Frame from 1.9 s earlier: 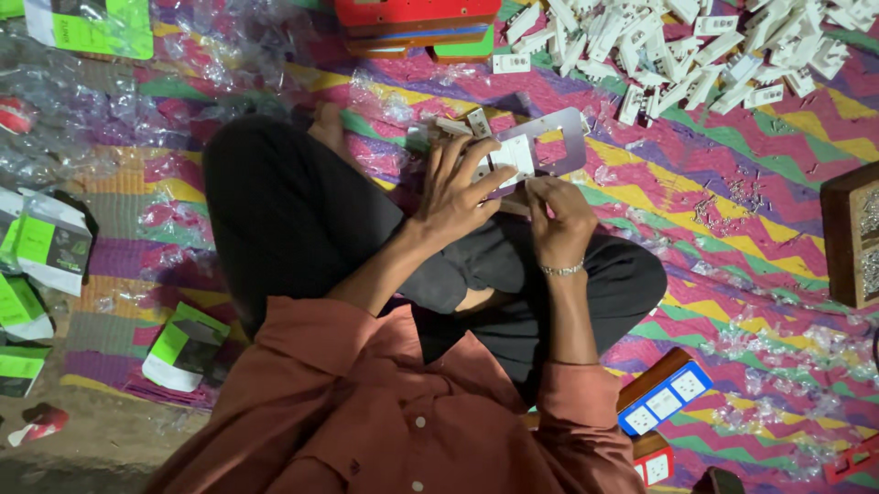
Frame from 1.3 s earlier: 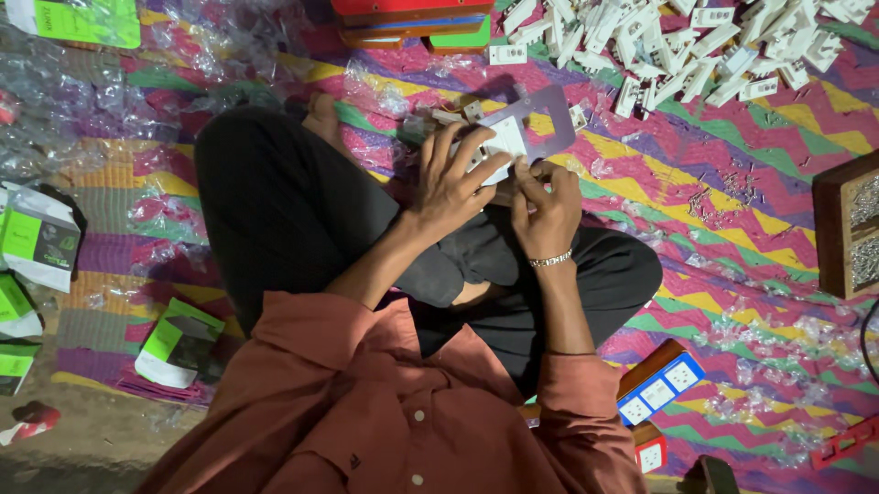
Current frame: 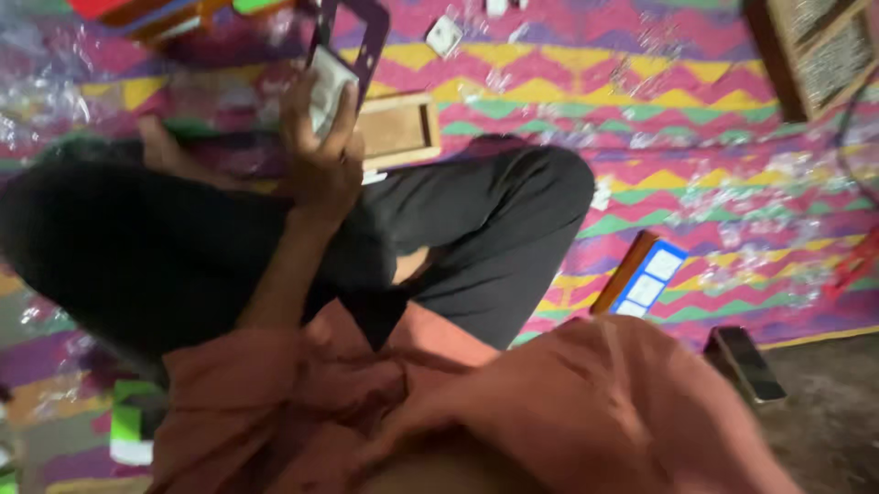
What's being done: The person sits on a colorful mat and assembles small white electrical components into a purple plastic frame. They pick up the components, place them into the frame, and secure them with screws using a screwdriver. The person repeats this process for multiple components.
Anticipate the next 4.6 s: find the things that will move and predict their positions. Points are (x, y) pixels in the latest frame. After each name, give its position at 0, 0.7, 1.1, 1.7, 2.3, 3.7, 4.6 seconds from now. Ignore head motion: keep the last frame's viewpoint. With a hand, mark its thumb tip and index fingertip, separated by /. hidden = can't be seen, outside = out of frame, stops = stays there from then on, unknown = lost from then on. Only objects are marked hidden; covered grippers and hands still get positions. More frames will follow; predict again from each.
purple plastic frame with white modules: (338, 71) (329, 61) (308, 58) (337, 71) (399, 98) (392, 86) (386, 83)
left hand: (352, 129)/(351, 84) (342, 124)/(323, 78) (323, 121)/(297, 76) (329, 124)/(319, 77) (373, 125)/(376, 88) (385, 118)/(382, 87) (383, 124)/(372, 86)

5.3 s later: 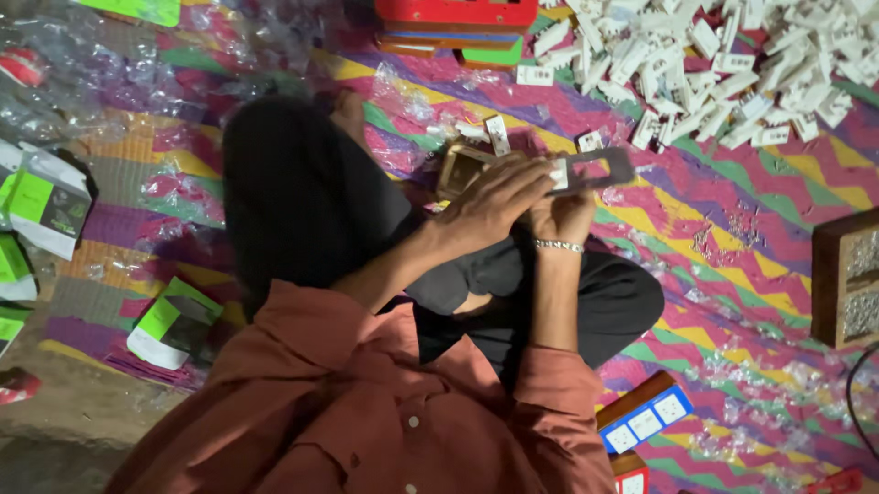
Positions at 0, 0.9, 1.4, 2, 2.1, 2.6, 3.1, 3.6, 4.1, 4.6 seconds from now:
purple plastic frame with white modules: (563, 174) (531, 171) (534, 174) (535, 176) (535, 176) (534, 177) (534, 178) (532, 179) (529, 178) (538, 182)
left hand: (520, 200)/(543, 179) (509, 176)/(520, 151) (516, 194)/(531, 169) (513, 198)/(522, 171) (513, 197)/(522, 169) (517, 200)/(526, 171) (511, 206)/(523, 178) (517, 202)/(524, 170) (512, 202)/(520, 171) (517, 206)/(532, 185)
right hand: (587, 168)/(568, 151) (564, 177)/(570, 171) (533, 175)/(545, 170) (530, 174)/(543, 177) (529, 174)/(542, 178) (538, 187)/(544, 180) (536, 187)/(544, 181) (535, 185)/(546, 172) (535, 183)/(544, 176) (546, 175)/(551, 180)

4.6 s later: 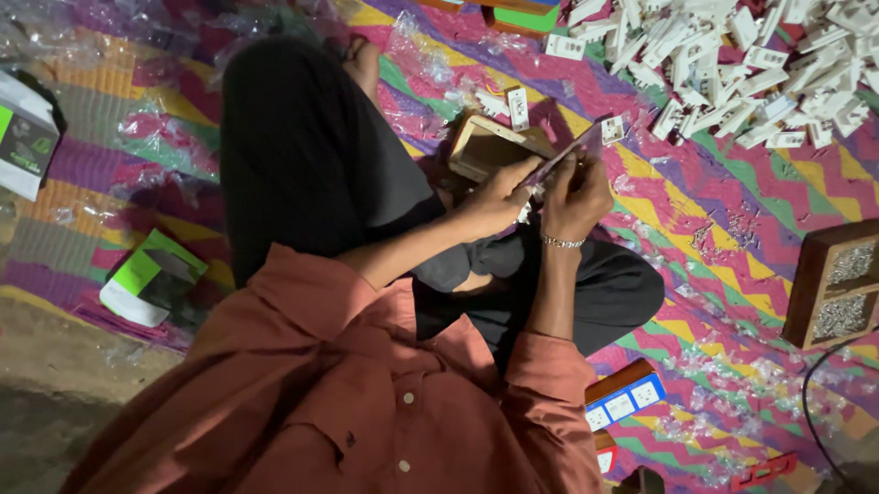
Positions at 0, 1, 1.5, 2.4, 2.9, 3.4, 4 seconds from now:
left hand: (526, 186)/(545, 165) (525, 188)/(548, 163) (525, 190)/(548, 168) (527, 194)/(543, 166) (528, 195)/(549, 175) (526, 193)/(547, 181) (532, 205)/(547, 178)
right hand: (563, 157)/(566, 163) (560, 163)/(563, 164) (559, 163)/(562, 166) (559, 167)/(568, 169) (557, 168)/(568, 171) (549, 173)/(561, 172) (554, 177)/(562, 175)

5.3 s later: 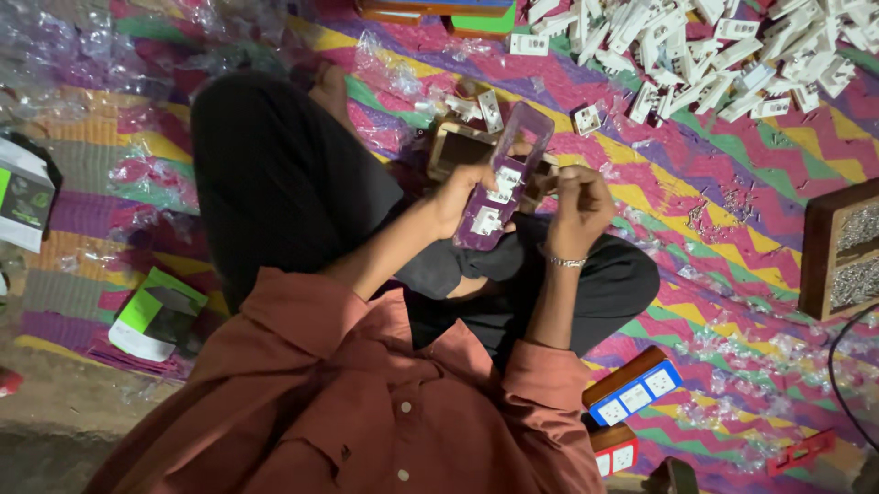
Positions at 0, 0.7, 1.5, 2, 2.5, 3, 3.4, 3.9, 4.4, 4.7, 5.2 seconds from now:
purple plastic frame with white modules: (504, 178) (478, 150) (481, 154) (483, 153) (481, 148) (489, 146) (491, 149) (480, 140) (479, 148) (474, 150) (482, 141)
left hand: (494, 185)/(524, 166) (485, 185)/(494, 120) (489, 182)/(491, 116) (492, 186)/(499, 117) (491, 182)/(499, 125) (496, 185)/(506, 127) (501, 179)/(514, 115) (493, 174)/(513, 129) (489, 177)/(497, 115) (492, 184)/(495, 117) (499, 167)/(499, 117)
right hand: (568, 173)/(566, 175) (635, 57)/(689, 20) (647, 35)/(664, 23) (606, 41)/(622, 21) (581, 135)/(580, 120) (550, 144)/(551, 133) (547, 135)/(548, 133) (524, 142)/(544, 124) (692, 204)/(701, 202) (686, 202)/(696, 206) (692, 198)/(703, 203)

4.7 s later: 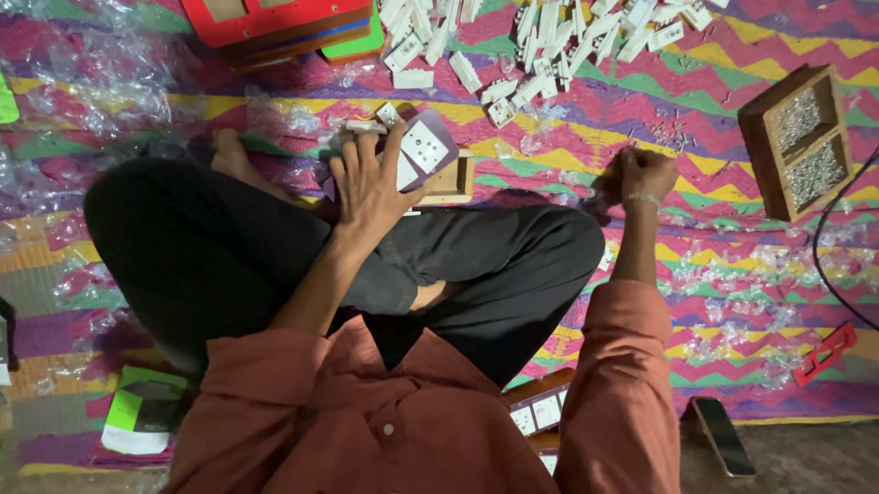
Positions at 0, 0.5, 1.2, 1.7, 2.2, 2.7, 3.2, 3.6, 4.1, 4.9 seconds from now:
purple plastic frame with white modules: (393, 162) (397, 152) (403, 156) (410, 157) stops
white square socket module: (424, 147) (428, 143) (431, 141) (441, 148) (442, 146) (441, 150) (444, 150) (441, 154) (443, 152) (448, 156)
left hand: (423, 188)/(400, 126) (423, 171)/(403, 124) (440, 170)/(414, 125) (436, 172)/(428, 126) (435, 173)/(427, 135) (438, 175)/(427, 141) (439, 176)/(428, 142) (440, 175)/(431, 146) (439, 177)/(432, 151) (437, 192)/(439, 139)
right hand: (624, 146)/(636, 147) (630, 140)/(642, 142) (473, 127)/(472, 120) (473, 128)/(478, 128) (478, 123)/(479, 114) (452, 148)/(454, 139) (457, 144)/(458, 136) (447, 149)/(451, 140) (452, 144)/(461, 141) (454, 140)/(478, 128)

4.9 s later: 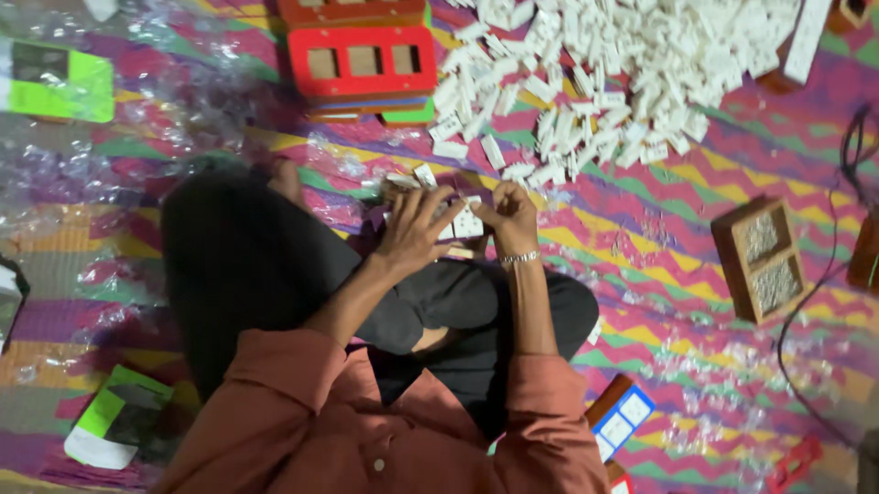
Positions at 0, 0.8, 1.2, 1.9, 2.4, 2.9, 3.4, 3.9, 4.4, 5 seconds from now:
purple plastic frame with white modules: (434, 217) (423, 190) (417, 199) (441, 217) (439, 215) (437, 210) (436, 211) (438, 212) stops
white square socket module: (467, 218) (433, 168) (423, 167) (458, 188) (454, 185) (451, 178) (449, 179) (453, 182) (457, 185) (459, 186)
left hand: (451, 249)/(463, 202) (420, 218)/(418, 171) (397, 194)/(427, 197) (426, 212)/(448, 208) (425, 208)/(447, 205) (421, 202)/(444, 200) (421, 201)/(449, 199) (427, 205)/(459, 201) (431, 208)/(456, 210) (432, 207)/(455, 214)
right hand: (473, 206)/(496, 199) (631, 230)/(638, 234) (617, 229)/(627, 240) (475, 190)/(474, 187) (472, 189)/(470, 190) (462, 197)/(463, 187) (467, 194)/(466, 190) (481, 189)/(476, 192) (476, 191)/(475, 194) (472, 195)/(473, 186)

